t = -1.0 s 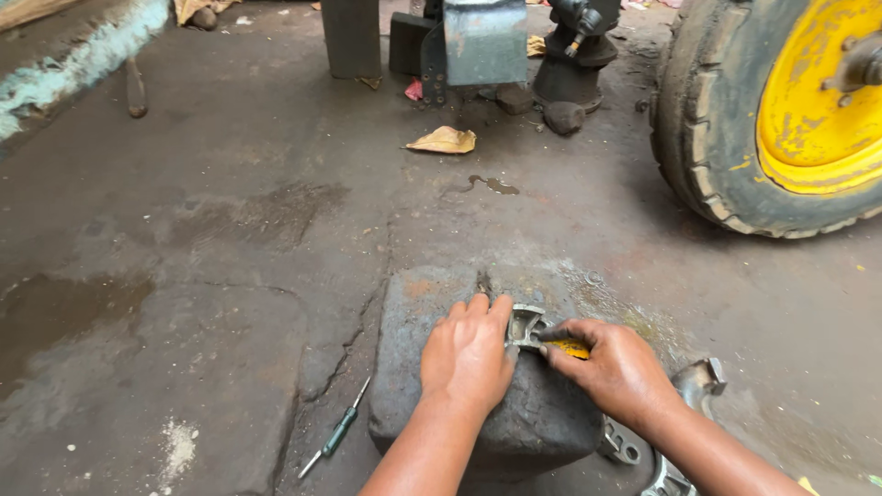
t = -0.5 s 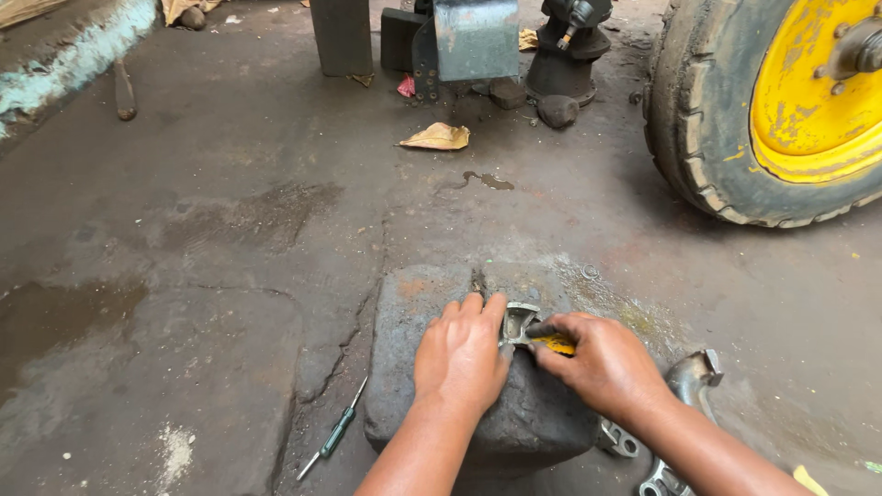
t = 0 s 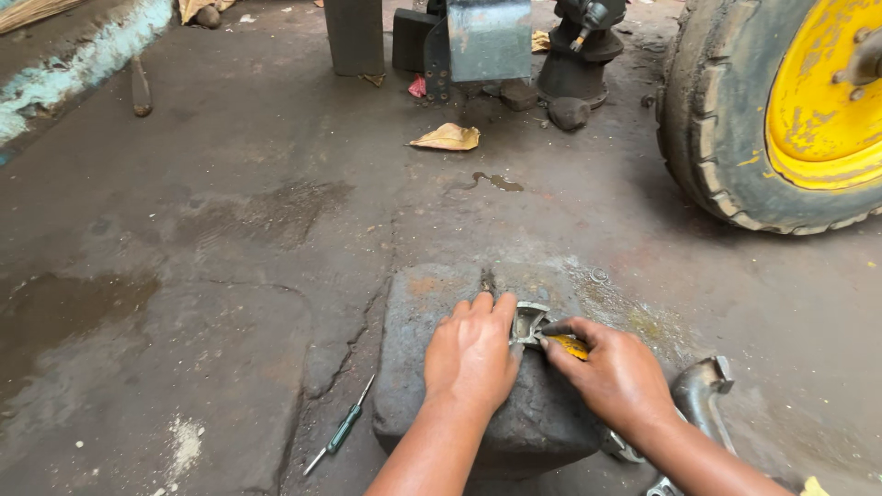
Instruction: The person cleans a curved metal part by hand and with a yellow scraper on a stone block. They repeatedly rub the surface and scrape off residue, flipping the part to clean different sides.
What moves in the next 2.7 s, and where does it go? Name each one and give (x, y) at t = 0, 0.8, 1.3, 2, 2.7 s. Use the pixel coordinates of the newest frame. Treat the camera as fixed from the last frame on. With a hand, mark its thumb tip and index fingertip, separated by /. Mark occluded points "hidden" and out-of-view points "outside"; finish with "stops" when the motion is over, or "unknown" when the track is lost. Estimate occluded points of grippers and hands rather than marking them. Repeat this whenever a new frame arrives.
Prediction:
yellow scraper: (568, 346) (560, 340) (562, 338) (559, 332) (556, 330)
left hand: (502, 350)/(501, 319) (518, 347)/(489, 321) stops
right hand: (545, 346)/(559, 335) (538, 339)/(550, 325) (544, 341)/(552, 327) (538, 332)/(549, 316) (537, 334)/(546, 317)

